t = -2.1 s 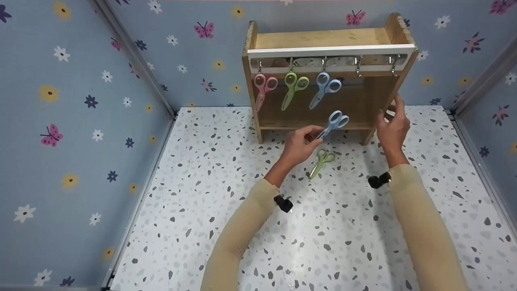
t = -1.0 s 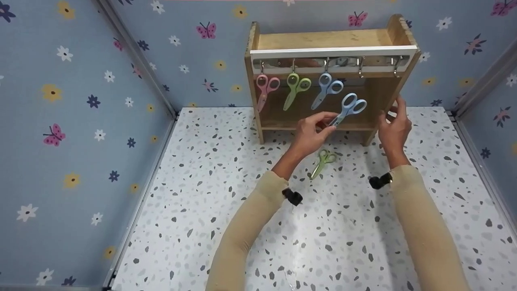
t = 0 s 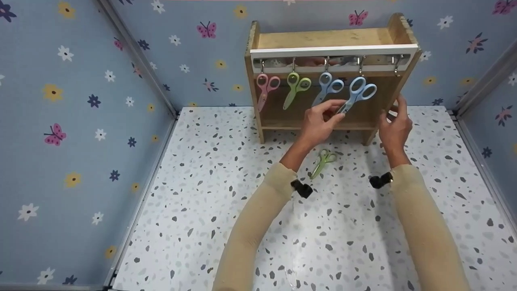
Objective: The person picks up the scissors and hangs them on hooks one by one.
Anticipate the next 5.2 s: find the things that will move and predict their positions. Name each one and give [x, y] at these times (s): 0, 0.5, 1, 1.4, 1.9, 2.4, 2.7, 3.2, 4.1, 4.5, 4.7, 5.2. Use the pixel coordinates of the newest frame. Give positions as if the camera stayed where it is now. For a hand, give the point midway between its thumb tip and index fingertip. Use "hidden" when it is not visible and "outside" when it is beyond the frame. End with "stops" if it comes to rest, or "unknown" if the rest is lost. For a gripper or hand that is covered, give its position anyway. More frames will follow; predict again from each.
left hand: [339, 106] [343, 103] [344, 101] [343, 102] [343, 104] [341, 109] [338, 111] [335, 110] [333, 115] [330, 121] [328, 126] [325, 137]

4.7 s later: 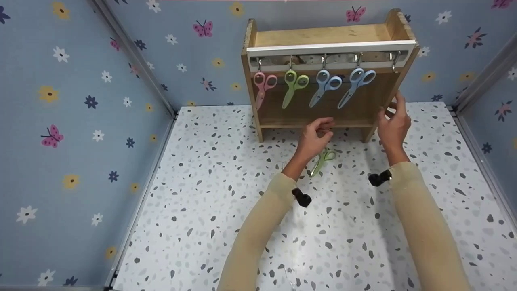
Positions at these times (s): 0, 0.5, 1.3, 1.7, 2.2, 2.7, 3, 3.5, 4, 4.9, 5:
left hand: [326, 123] [324, 135] [316, 148] [315, 151] [312, 156] [312, 164] stops

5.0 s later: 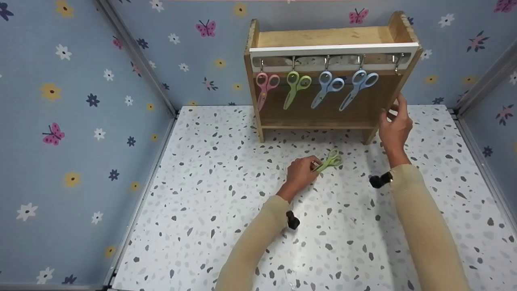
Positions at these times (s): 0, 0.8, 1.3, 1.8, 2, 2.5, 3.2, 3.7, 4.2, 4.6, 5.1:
light green scissors: [326, 164] [328, 162] [327, 162] [330, 156] [330, 154] [334, 149] [342, 140] [348, 133] [354, 127] [358, 123] [367, 115]
left hand: [313, 164] [315, 163] [314, 163] [316, 158] [317, 157] [318, 153] [324, 146] [330, 140] [335, 134] [338, 130] [345, 123]

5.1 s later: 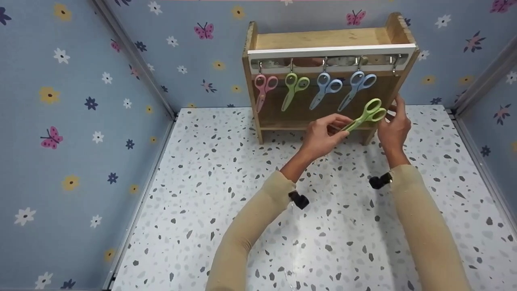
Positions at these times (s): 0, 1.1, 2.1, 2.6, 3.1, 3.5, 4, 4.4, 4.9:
light green scissors: [365, 116] [382, 100] [385, 92] stops
left hand: [344, 124] [358, 108] [362, 101] [363, 101] [361, 101] [356, 103] stops

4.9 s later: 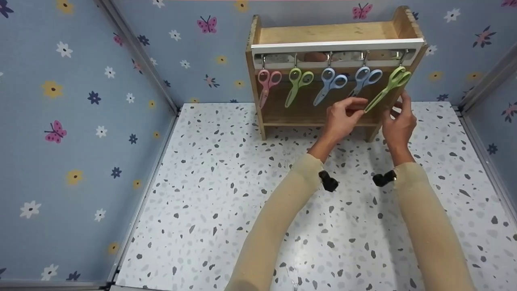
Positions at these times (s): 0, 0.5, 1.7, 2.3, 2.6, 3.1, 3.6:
left hand: [359, 103] [355, 105] [338, 116] [330, 121] [324, 122] [318, 125] [307, 125]

